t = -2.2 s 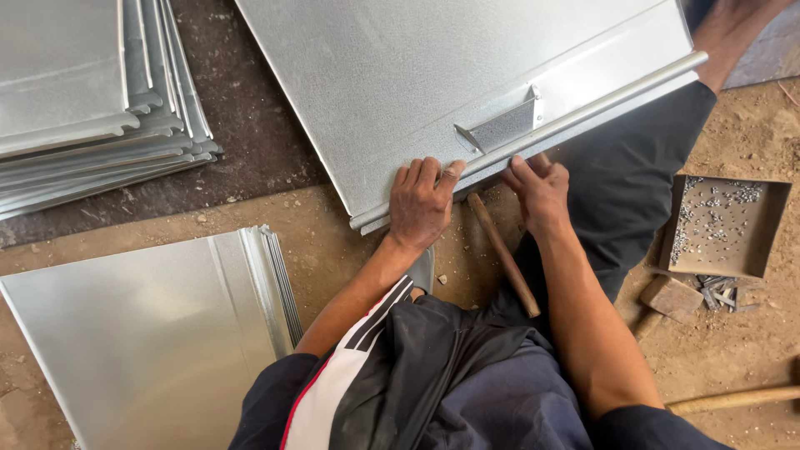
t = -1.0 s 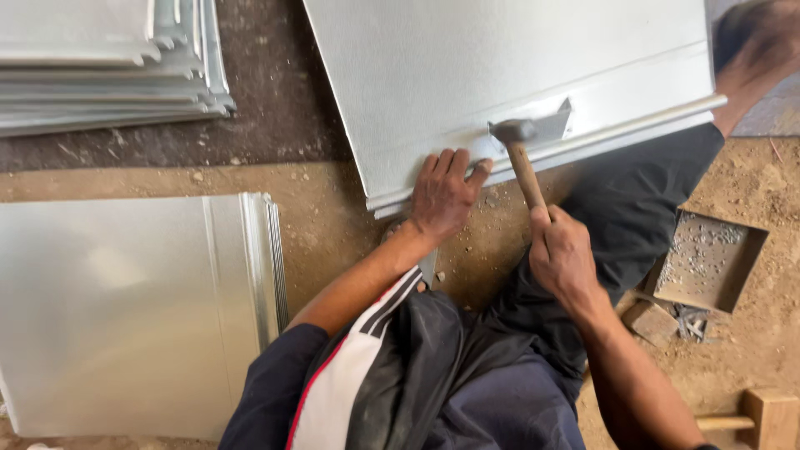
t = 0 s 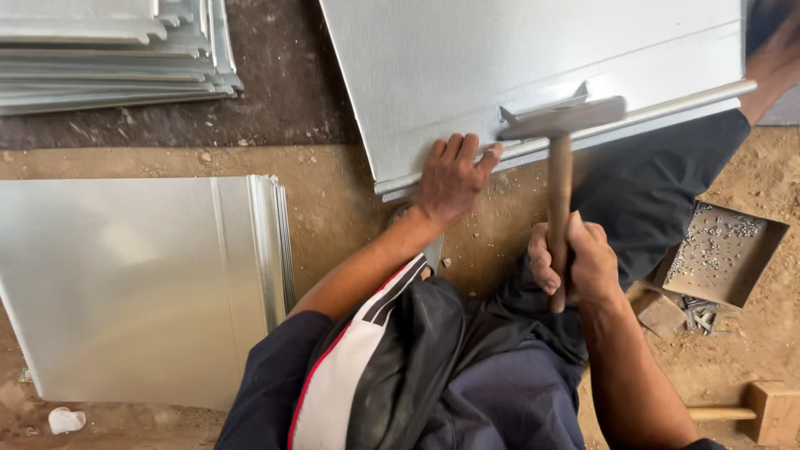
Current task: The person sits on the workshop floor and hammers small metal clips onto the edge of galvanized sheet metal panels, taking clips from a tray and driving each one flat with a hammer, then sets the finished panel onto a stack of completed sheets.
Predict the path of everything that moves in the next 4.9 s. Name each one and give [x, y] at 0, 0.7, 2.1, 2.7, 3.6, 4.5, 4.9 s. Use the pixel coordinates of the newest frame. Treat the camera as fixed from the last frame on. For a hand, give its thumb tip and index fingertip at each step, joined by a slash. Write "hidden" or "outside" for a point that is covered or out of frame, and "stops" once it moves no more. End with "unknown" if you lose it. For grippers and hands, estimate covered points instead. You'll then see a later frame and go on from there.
galvanized sheet metal panel with handle: [531, 63] [534, 48] [532, 45] [492, 27] [607, 37] outside outside
steel-headed hammer with wooden handle: [560, 181] [552, 197] [540, 167] [627, 220] [647, 412] [647, 412] [645, 402]
left hand: [477, 160]/[495, 147] [475, 161]/[494, 148] [475, 159]/[495, 147] [481, 176]/[496, 147] [564, 211]/[594, 188] [532, 167]/[558, 133] [529, 174]/[561, 121]
right hand: [566, 202]/[541, 240] [557, 212]/[550, 223] [544, 197]/[544, 220] [593, 250]/[586, 277] [569, 313]/[568, 318] [625, 308]/[619, 307] [624, 388]/[636, 404]

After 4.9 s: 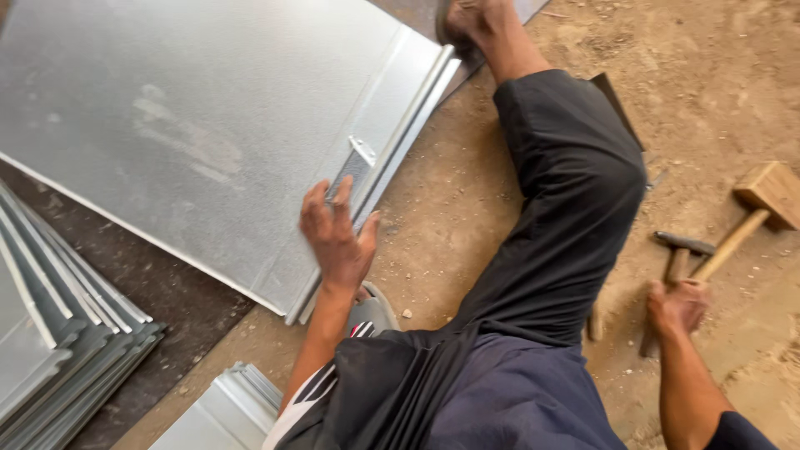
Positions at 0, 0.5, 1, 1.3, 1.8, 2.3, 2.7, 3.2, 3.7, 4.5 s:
galvanized sheet metal panel with handle: [212, 125] [203, 135] [218, 135] [207, 139] [189, 145] [194, 146] [198, 145] [196, 153] [217, 158] [234, 178]
steel-headed hammer with wooden handle: [670, 281] [686, 281] [611, 153] [468, 163] [447, 195] [445, 188] [455, 187] [459, 180] [467, 124] [434, 120]
left hand: [380, 218]/[350, 179] [357, 202]/[366, 172] [375, 238]/[358, 188] [356, 212]/[358, 168] [340, 209]/[356, 163] [347, 214]/[357, 163] [347, 216]/[356, 164] [345, 217]/[353, 164] [344, 218]/[353, 171] [339, 213]/[353, 171]
right hand: [650, 281]/[675, 286] [678, 276]/[681, 287] [597, 188]/[589, 204] [477, 170]/[474, 199] [456, 187]/[459, 207] [452, 187]/[456, 213] [455, 187]/[458, 209] [462, 186]/[467, 213] [465, 143]/[454, 121] [441, 143]/[430, 127]

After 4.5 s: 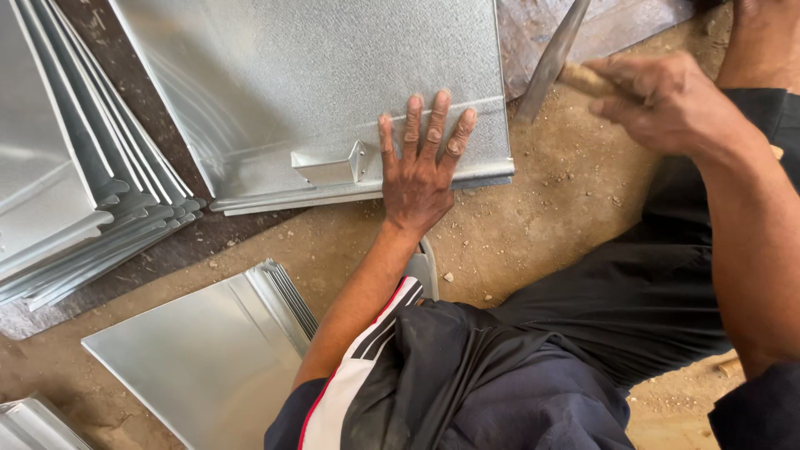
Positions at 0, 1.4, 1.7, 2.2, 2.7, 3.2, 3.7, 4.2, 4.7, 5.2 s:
galvanized sheet metal panel with handle: [319, 69] [288, 11] [284, 13] [284, 19] [289, 11] [303, 37] [310, 48] [304, 57] [303, 49] [310, 63]
steel-headed hammer with wooden handle: [619, 90] [544, 205] [530, 200] [535, 196] [612, 196] [598, 202] [616, 197] [550, 201] [605, 191] [607, 193]
left hand: [426, 151]/[471, 114] [469, 128]/[535, 86] [466, 128]/[530, 85] [464, 125]/[531, 84] [429, 146]/[496, 102] [430, 144]/[497, 103] [429, 137]/[496, 104] stops
right hand: [593, 111]/[588, 80] [554, 180]/[549, 191] [548, 175]/[540, 189] [552, 171]/[545, 186] [613, 176]/[600, 210] [594, 178]/[587, 212] [607, 172]/[592, 209] [564, 192]/[560, 227] [604, 178]/[588, 213] [595, 180]/[582, 212]

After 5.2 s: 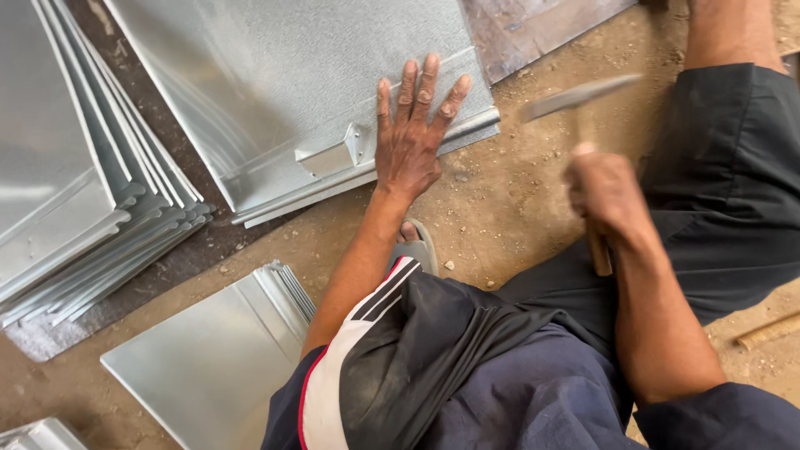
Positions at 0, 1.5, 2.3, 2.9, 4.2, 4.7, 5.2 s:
galvanized sheet metal panel with handle: [300, 63] [274, 32] outside [287, 19] [290, 40] [278, 29] [280, 35]
steel-headed hammer with wooden handle: [590, 162] [560, 209] [538, 200] [539, 203] [580, 157] [569, 162] [565, 162]
left hand: [414, 130]/[465, 86] [374, 172]/[359, 123] outside [318, 172]/[327, 162] [437, 154]/[481, 110] stops
right hand: [577, 151]/[569, 185] [537, 190]/[542, 215] [513, 195]/[532, 211] [517, 196]/[530, 212] [571, 176]/[560, 207] [578, 155]/[568, 195] [567, 162]/[563, 201]

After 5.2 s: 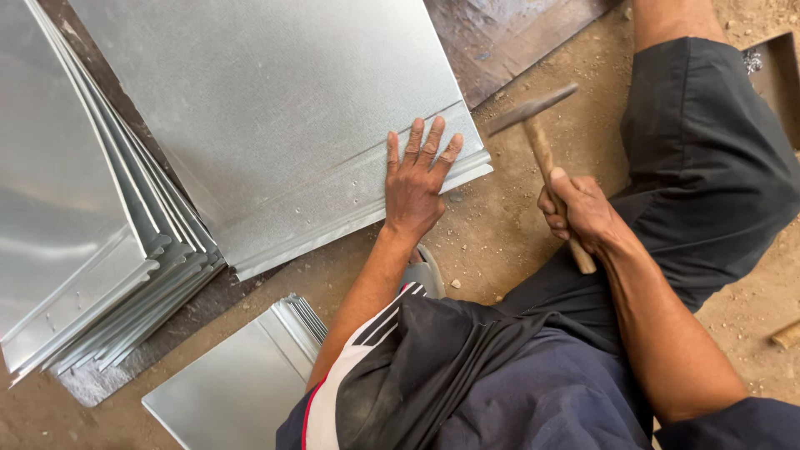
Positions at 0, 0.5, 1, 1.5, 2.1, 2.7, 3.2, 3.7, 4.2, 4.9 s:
galvanized sheet metal panel with handle: [275, 94] [282, 100] [300, 133] [297, 134] [285, 108] [268, 74] [271, 84] stops
steel-headed hammer with wooden handle: [550, 172] [574, 106] [548, 101] [558, 108] [561, 123] [507, 113] [523, 139] [528, 136] [548, 204] [524, 201]
left hand: [428, 175]/[463, 138] [426, 183]/[456, 143] [434, 179]/[459, 145] [435, 180]/[459, 147] [427, 192]/[452, 149] [422, 192]/[453, 150] [422, 191]/[455, 152] [428, 188]/[456, 147] [458, 157]/[481, 114] [452, 156]/[478, 115]
right hand: [552, 173]/[554, 210] [574, 127]/[571, 90] [558, 119]/[550, 93] [571, 114]/[565, 88] [558, 137]/[549, 103] [516, 132]/[522, 150] [523, 122]/[522, 158] [524, 131]/[526, 168] [554, 189]/[530, 213] [532, 189]/[515, 214]

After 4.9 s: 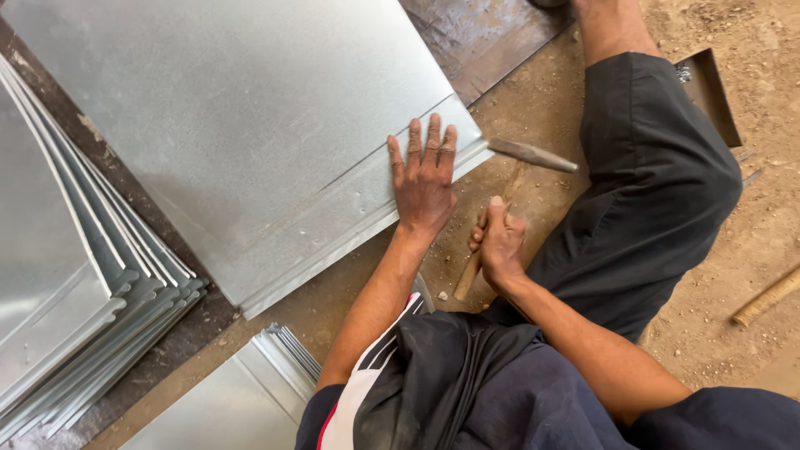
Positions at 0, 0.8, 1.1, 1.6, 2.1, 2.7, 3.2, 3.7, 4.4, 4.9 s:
galvanized sheet metal panel with handle: [250, 106] [247, 114] [252, 123] [248, 113] [250, 122] [260, 113] [260, 113] [266, 107] outside hidden
steel-headed hammer with wooden handle: [502, 206] [569, 183] [569, 170] [552, 181] [539, 193] [499, 218] [487, 214] stops
left hand: [429, 170]/[451, 129] [414, 187]/[439, 143] [414, 187]/[439, 146] [413, 186]/[437, 143] [413, 184]/[438, 147] [375, 193]/[344, 159] [294, 286]/[291, 284] [277, 286]/[284, 265] [380, 112]/[376, 82] [356, 239]/[357, 222]
right hand: [508, 196]/[493, 221] [564, 178]/[564, 215] [563, 173]/[564, 209] [555, 175]/[553, 208] [548, 178]/[549, 211] [479, 210]/[488, 192] [413, 225]/[414, 229] [427, 204]/[423, 220] [446, 29]/[458, 15] outside

